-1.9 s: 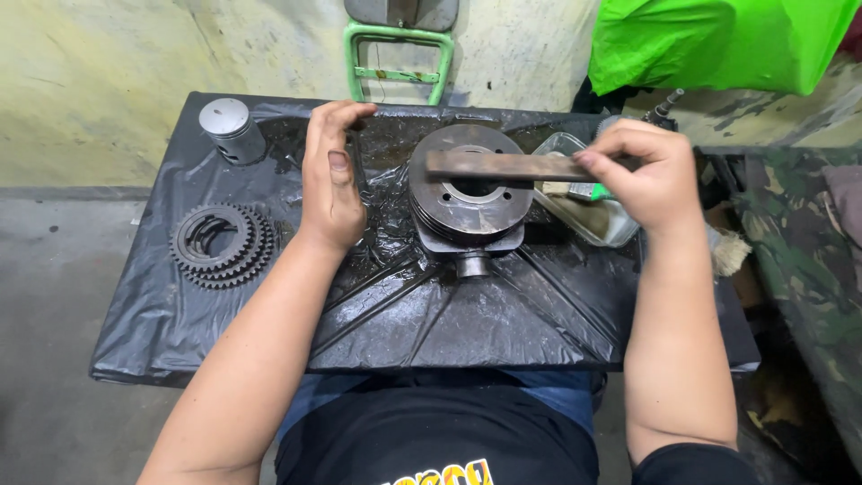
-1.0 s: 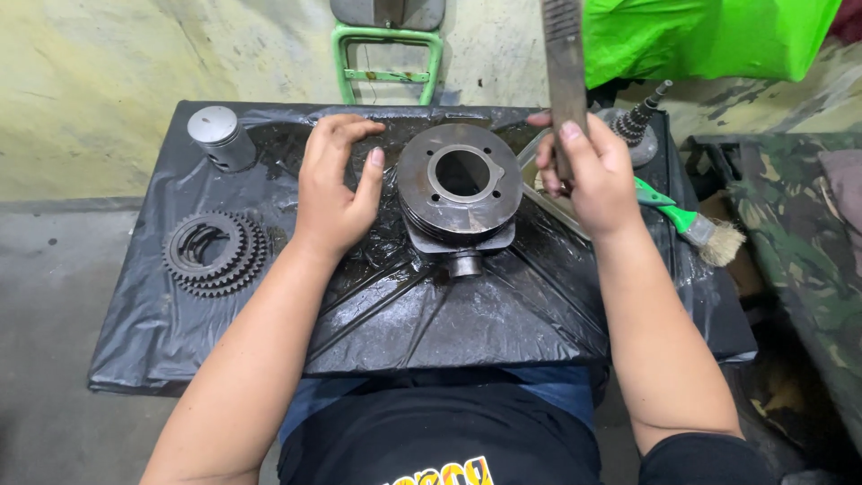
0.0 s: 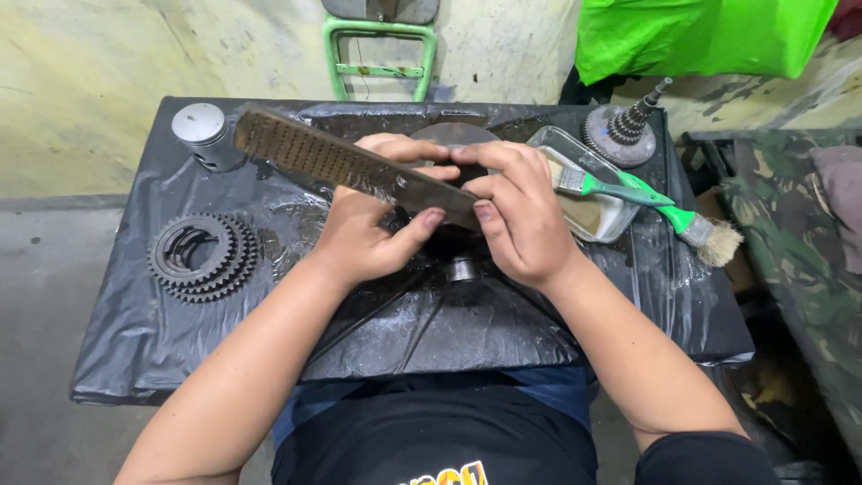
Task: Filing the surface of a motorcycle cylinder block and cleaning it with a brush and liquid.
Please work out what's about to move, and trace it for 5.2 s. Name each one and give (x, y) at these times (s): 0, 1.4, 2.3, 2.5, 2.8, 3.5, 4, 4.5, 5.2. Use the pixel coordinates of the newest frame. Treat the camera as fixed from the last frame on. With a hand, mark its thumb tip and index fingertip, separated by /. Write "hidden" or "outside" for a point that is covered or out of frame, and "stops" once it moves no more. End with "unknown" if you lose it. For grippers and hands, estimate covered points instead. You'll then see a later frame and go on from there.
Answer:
dark wooden wire brush: (379, 176) (236, 98) (291, 100) (298, 103) (302, 104) (320, 104) (331, 107) (333, 105) (340, 105)
green-handled paintbrush: (603, 187) (594, 158) (618, 146) (623, 155) (601, 155) (619, 129) (594, 138) (597, 143) (612, 145)
left hand: (445, 216)/(456, 171) (293, 131)/(307, 122) (315, 139)/(333, 133) (320, 142)/(338, 136) (326, 143)/(343, 136) (348, 151)/(352, 141) (355, 156)/(360, 145) (356, 156)/(361, 143) (361, 159)/(366, 146)
right hand: (482, 205)/(463, 197) (601, 155)/(607, 153) (618, 113)/(627, 131) (629, 111)/(639, 138) (604, 120)/(612, 146) (633, 99)/(635, 109) (601, 113)/(601, 122) (607, 110)/(603, 129) (617, 111)/(628, 137)

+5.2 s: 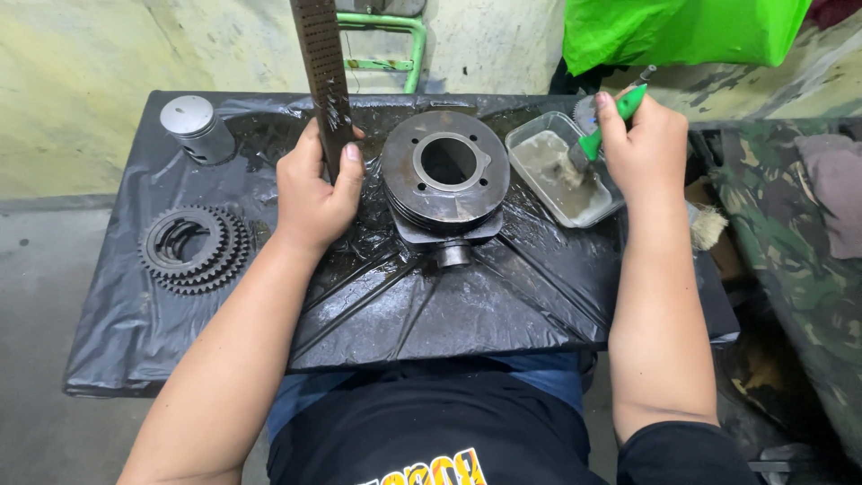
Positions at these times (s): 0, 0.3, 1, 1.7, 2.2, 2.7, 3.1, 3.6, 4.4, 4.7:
dark wooden wire brush: (330, 94) (332, 94) (340, 95) (346, 96) (348, 98) (350, 97) (349, 98) (354, 97) stops
green-handled paintbrush: (601, 133) (585, 128) (600, 140) (576, 130) (584, 130) (588, 130) (584, 128) (635, 110) (640, 97) (636, 97)
left hand: (352, 148)/(358, 135) (354, 150)/(358, 136) (358, 151)/(364, 141) (361, 153)/(367, 140) stops
right hand: (604, 99)/(616, 124) (589, 101)/(588, 118) (600, 100)/(607, 127) (583, 101)/(583, 124) (586, 100)/(592, 121) (588, 99)/(592, 122) (586, 99)/(596, 124) (671, 87)/(647, 102) (679, 92)/(660, 90) (670, 92)/(652, 89)

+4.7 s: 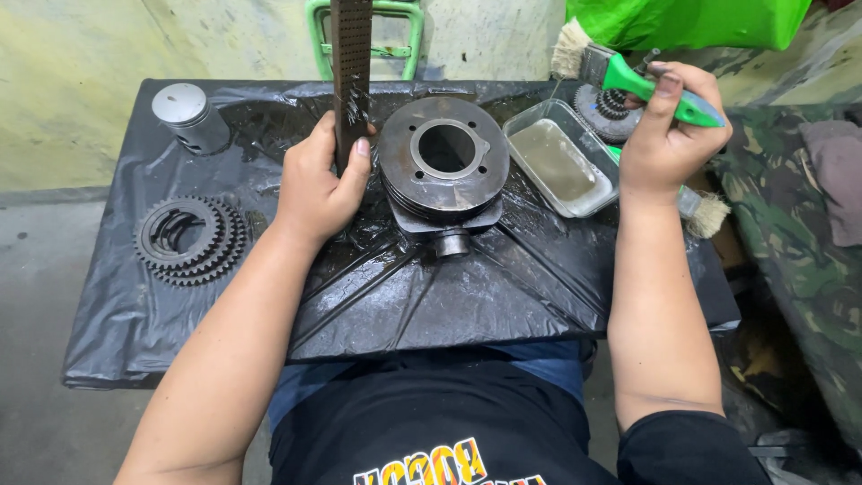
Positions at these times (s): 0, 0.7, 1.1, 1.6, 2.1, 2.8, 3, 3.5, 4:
green-handled paintbrush: (637, 81) (640, 82) (636, 83) (637, 85) (617, 97) (600, 108) (605, 99) (601, 110) (606, 103)
right hand: (673, 75)/(654, 72) (682, 79)/(659, 74) (677, 79)/(656, 73) (676, 81)/(648, 83) (647, 72)/(628, 89) (619, 75)/(608, 99) (627, 72)/(613, 91) (620, 72)/(609, 101) (628, 69)/(616, 97)

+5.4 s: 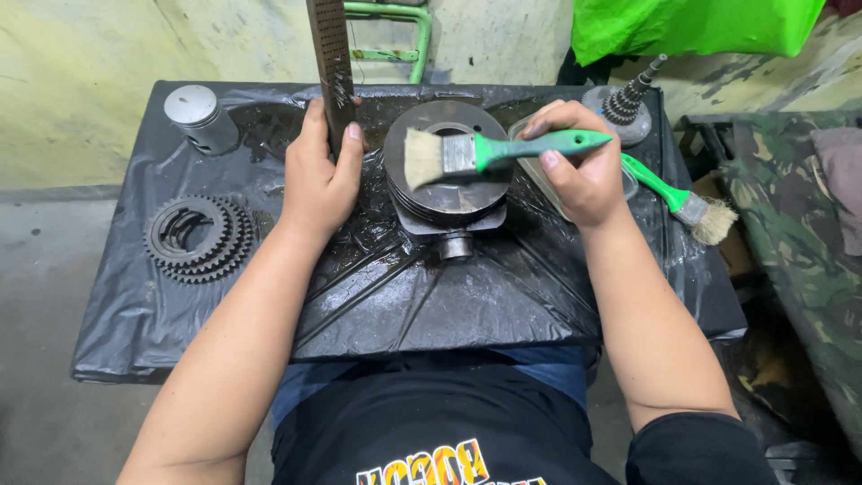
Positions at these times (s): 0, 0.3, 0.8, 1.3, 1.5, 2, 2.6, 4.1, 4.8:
dark wooden wire brush: (335, 73) (336, 73) (346, 77) (346, 76) (346, 76) (347, 77) (350, 77) (355, 70) (349, 70)
green-handled paintbrush: (506, 150) (494, 144) (496, 126) (489, 154) (492, 122) (488, 152) (489, 123) (585, 141) (491, 123)
right hand: (538, 153)/(529, 135) (526, 155)/(519, 135) (520, 145)/(520, 125) (518, 160)/(512, 145) (515, 143)/(516, 125) (521, 158)/(512, 143) (519, 138)/(512, 124) (643, 114)/(626, 123) (532, 129)/(523, 120)

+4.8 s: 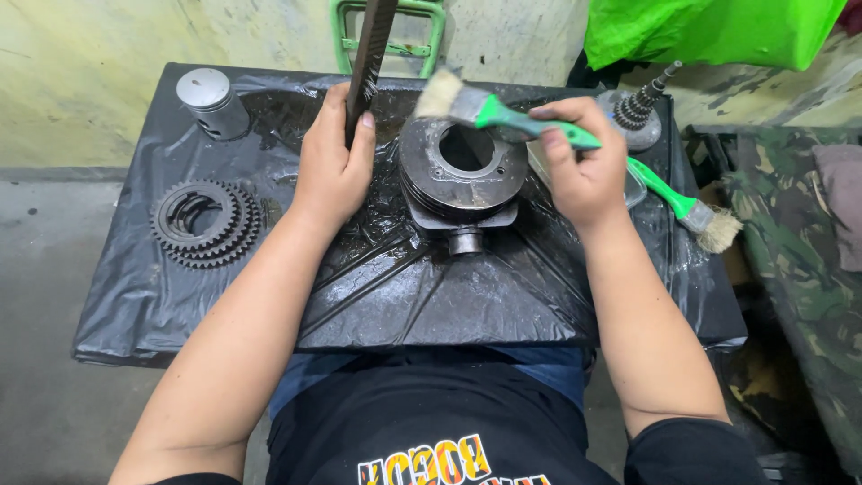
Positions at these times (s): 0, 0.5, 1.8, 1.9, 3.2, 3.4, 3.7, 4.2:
green-handled paintbrush: (508, 119) (496, 145) (603, 130) (603, 139) (598, 132) (599, 114) (586, 125) (598, 112)
right hand: (550, 127)/(540, 117) (546, 146)/(528, 138) (671, 114)/(639, 124) (676, 118)/(644, 131) (693, 110)/(652, 124) (672, 117)/(643, 120) (665, 113)/(631, 124) (684, 104)/(643, 112)

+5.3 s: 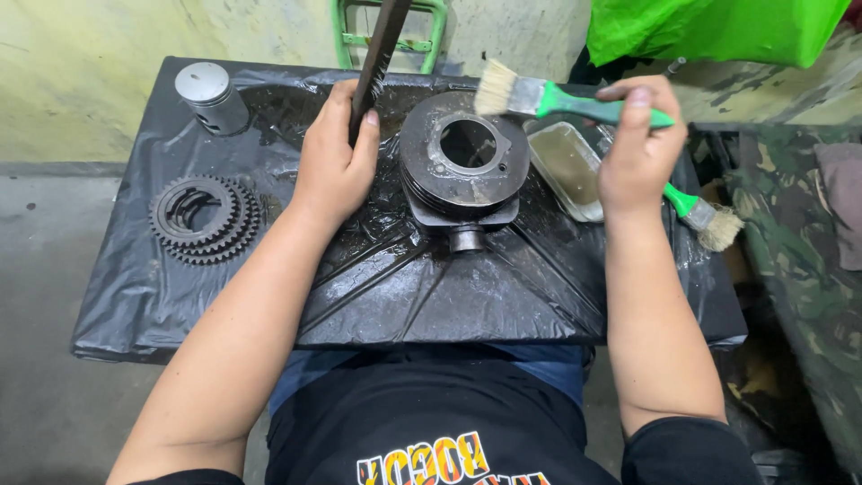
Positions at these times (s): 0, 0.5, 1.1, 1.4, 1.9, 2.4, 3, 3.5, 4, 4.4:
dark wooden wire brush: (377, 58) (381, 57) (385, 57) (387, 59) (389, 57) (391, 58) stops
green-handled paintbrush: (572, 105) (504, 126) (569, 163) (600, 141) (553, 112) (517, 152) (584, 149) (571, 111) (498, 144) (550, 168)
right hand: (640, 91)/(605, 99) (550, 136)/(527, 129) (654, 105)/(608, 142) (709, 89)/(652, 120) (632, 94)/(596, 110) (623, 124)/(557, 141) (711, 91)/(636, 125) (675, 97)/(624, 106) (601, 142)/(539, 144) (648, 129)/(595, 147)

